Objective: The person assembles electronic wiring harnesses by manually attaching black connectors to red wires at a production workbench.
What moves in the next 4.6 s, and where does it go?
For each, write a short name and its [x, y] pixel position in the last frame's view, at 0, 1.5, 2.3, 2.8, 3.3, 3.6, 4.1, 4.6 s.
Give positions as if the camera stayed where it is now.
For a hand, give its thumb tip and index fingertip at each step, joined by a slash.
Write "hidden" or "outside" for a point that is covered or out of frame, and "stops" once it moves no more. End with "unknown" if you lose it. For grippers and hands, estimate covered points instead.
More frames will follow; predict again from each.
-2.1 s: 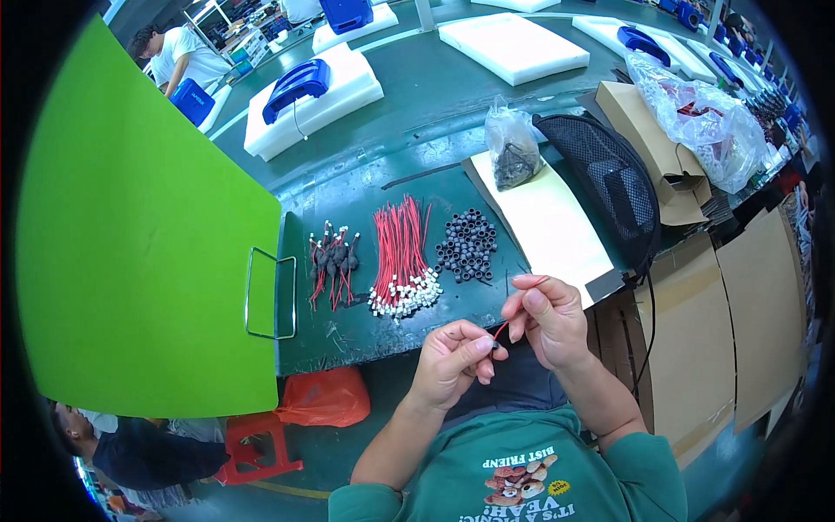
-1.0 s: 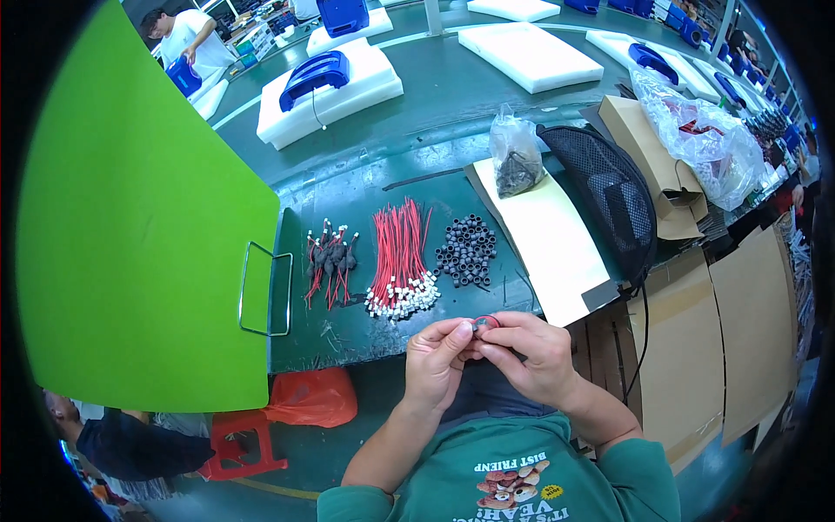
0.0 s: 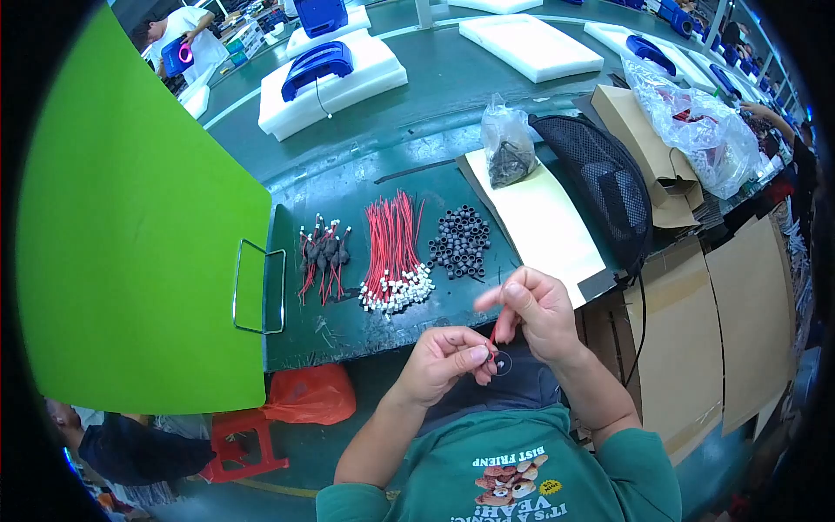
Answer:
red and black wire with ferrite ring: [494, 346] [486, 336] [479, 344] [525, 307] [544, 276] [547, 263] stops
gray foam tape strip: [596, 283] [596, 283] [596, 283] [596, 283] [596, 283] [596, 283] [593, 290] [661, 275]
left hand: [479, 347]/[490, 348] [474, 341]/[487, 342] [475, 349]/[474, 334] [522, 309]/[540, 307] [551, 282]/[553, 281] [548, 269]/[549, 270] stops
right hand: [509, 289]/[498, 291] [488, 313]/[486, 316] [493, 332]/[488, 342] [542, 325]/[541, 315] [563, 332]/[561, 326] [594, 287]/[589, 278] [590, 298]/[592, 294] [662, 321]/[692, 288]

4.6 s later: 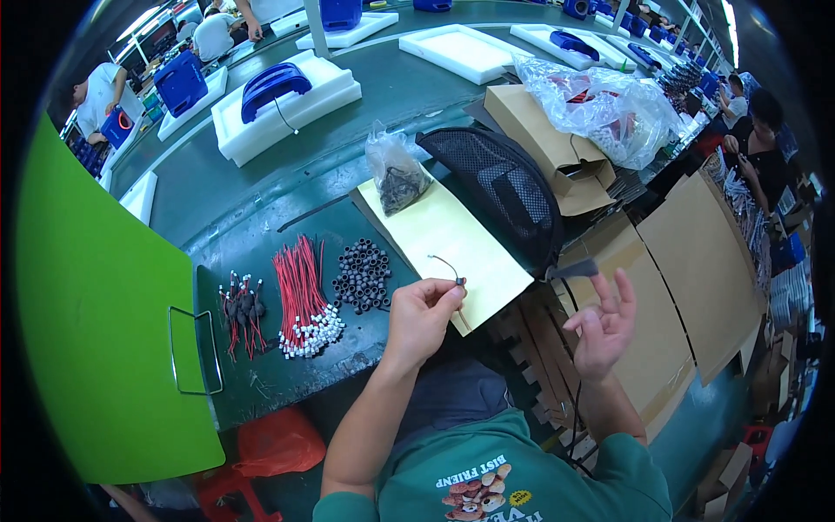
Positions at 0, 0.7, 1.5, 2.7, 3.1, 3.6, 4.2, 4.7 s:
red and black wire with ferrite ring: [461, 282] [434, 299] [434, 321] [446, 330] [456, 331] [455, 327] [454, 345] [445, 351]
gray foam tape strip: [573, 269] [443, 297] [443, 316] [446, 342] [443, 339] [445, 334] [445, 353] [434, 358]
left hand: [459, 289]/[462, 290] [448, 309]/[455, 298] [434, 317]/[446, 315] [444, 333]/[454, 334] [448, 333]/[453, 325] [442, 327]/[449, 317] [445, 345]/[450, 346] [432, 344]/[448, 355]
right hand: [588, 312]/[616, 270] [564, 351]/[517, 268] [499, 369]/[512, 289] [475, 328]/[474, 320] [472, 327]/[467, 318] [467, 326]/[465, 314] [460, 335]/[447, 326] [448, 345]/[438, 334]

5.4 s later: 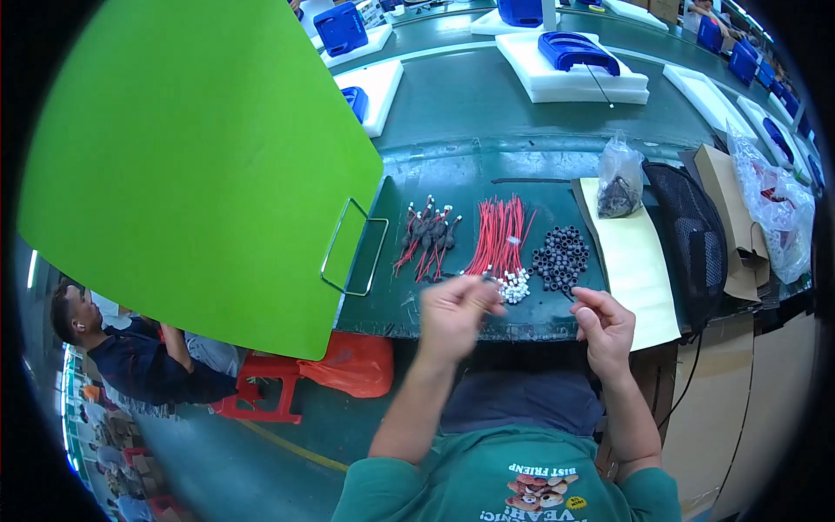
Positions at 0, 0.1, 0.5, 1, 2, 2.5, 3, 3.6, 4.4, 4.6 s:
red and black wire with ferrite ring: [489, 277] [442, 260] [436, 243] hidden hidden hidden hidden hidden hidden hidden
gray foam tape strip: [489, 277] [442, 255] [436, 240] hidden hidden hidden hidden hidden hidden hidden
red and black wire with white plug: hidden hidden hidden hidden hidden hidden hidden [484, 269] [467, 265] [467, 293]
left hand: [493, 283]/[499, 289] [453, 261]/[453, 264] [432, 244]/[421, 251] [439, 240]/[421, 216] [529, 272]/[523, 267] [473, 291]/[472, 292] [488, 359]/[482, 347] [488, 346]/[500, 343] [479, 329]/[490, 331] [476, 320]/[490, 320]
right hand: [576, 311]/[573, 297] [575, 307]/[574, 293] [561, 312]/[563, 301] [561, 313]/[563, 301] [559, 312]/[562, 300] [543, 282]/[545, 280] [488, 268]/[500, 264] [494, 278]/[502, 276] [498, 289]/[507, 290] [508, 304]/[514, 304]

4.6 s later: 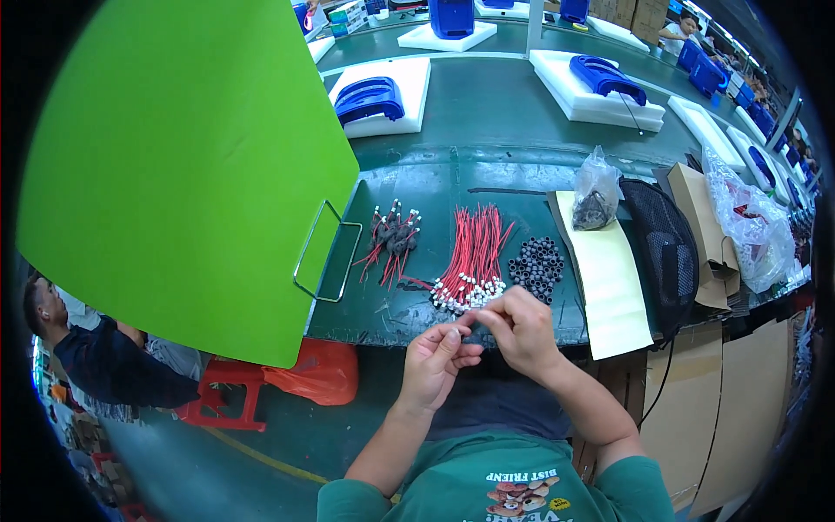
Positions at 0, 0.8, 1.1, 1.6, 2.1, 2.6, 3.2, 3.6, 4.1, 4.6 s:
red and black wire with white plug: [444, 300] [485, 341] [536, 345] [538, 356] [513, 359] [517, 354] [534, 359] [543, 350] [532, 353] [530, 351]
black ferrite ring: hidden hidden hidden [506, 336] [502, 332] [507, 339] [517, 356] [523, 367] [519, 358] [517, 348]
left hand: [452, 328]/[466, 327] [482, 358]/[495, 359] [519, 374]/[527, 382] [496, 334]/[503, 327] [491, 333]/[495, 322] [497, 337]/[504, 319] [523, 365]/[531, 362] [515, 360]/[524, 358] [508, 349]/[516, 347] [506, 344]/[513, 340]
right hand: [485, 312]/[491, 312] [506, 273]/[505, 271] [539, 329]/[526, 321] [539, 358]/[531, 347] [518, 366]/[512, 369] [517, 363]/[511, 369] [542, 353]/[532, 348] [574, 324]/[563, 316] [541, 373]/[547, 366] [532, 365]/[540, 367]

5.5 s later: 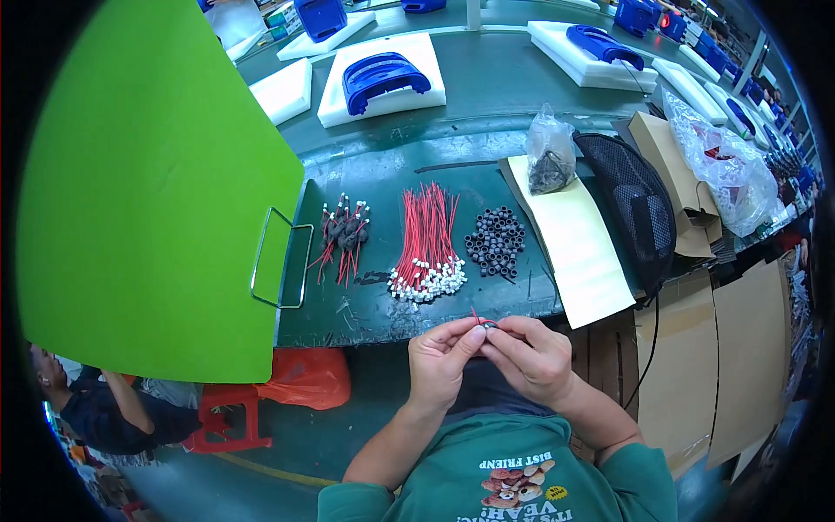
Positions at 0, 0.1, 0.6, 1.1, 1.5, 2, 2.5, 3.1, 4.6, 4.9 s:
red and black wire with white plug: [485, 324] [484, 325] [490, 331] [503, 343] [502, 368] [530, 335] [519, 360] [484, 332] [507, 307] [504, 303]
black ferrite ring: [485, 328] [486, 328] [491, 335] [498, 361] hidden hidden hidden hidden hidden hidden
left hand: [475, 329]/[482, 317] [475, 330]/[482, 318] [482, 338]/[490, 329] [492, 354]/[508, 354] [511, 359]/[517, 360] [521, 347]/[524, 350] [512, 376]/[509, 383] [477, 350]/[478, 351] [497, 316]/[494, 308] [473, 319]/[497, 309]
right hand: [496, 343]/[497, 331] [495, 343]/[497, 329] [495, 338]/[499, 320] [511, 303]/[510, 314] [507, 319]/[508, 330] [536, 293]/[541, 306] [521, 313]/[530, 325] [495, 295]/[499, 308] [503, 283]/[501, 287] [512, 356]/[508, 347]

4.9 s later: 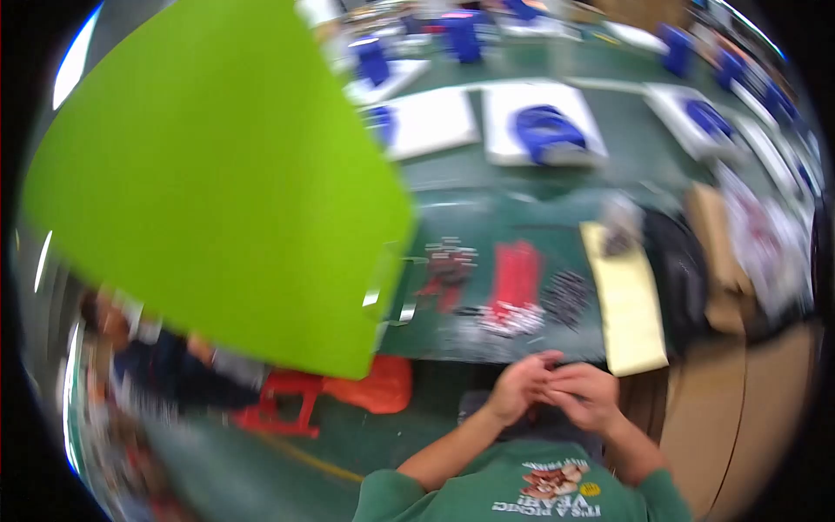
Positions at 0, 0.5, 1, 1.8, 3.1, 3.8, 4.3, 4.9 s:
clear plastic bag of dark parts: [621, 224] [621, 224] [632, 237] [623, 208] [600, 232] [588, 227] [577, 214] [607, 240]
yellow backing paper sheet: [628, 303] [649, 307] [635, 305] [634, 293] [685, 396] hidden hidden hidden
left hand: [536, 360]/[556, 355] [568, 359]/[571, 354] [632, 226]/[616, 205] [622, 187]/[617, 189] [600, 224]/[594, 225] [587, 216]/[583, 220] [582, 197]/[576, 197] [610, 234]/[602, 230]
right hand: [557, 393]/[555, 386] [629, 378]/[650, 351] [643, 341]/[671, 317] [653, 321]/[667, 304] [702, 419]/[704, 417] [688, 322]/[689, 324] [699, 322]/[699, 316] [712, 363]/[709, 362]

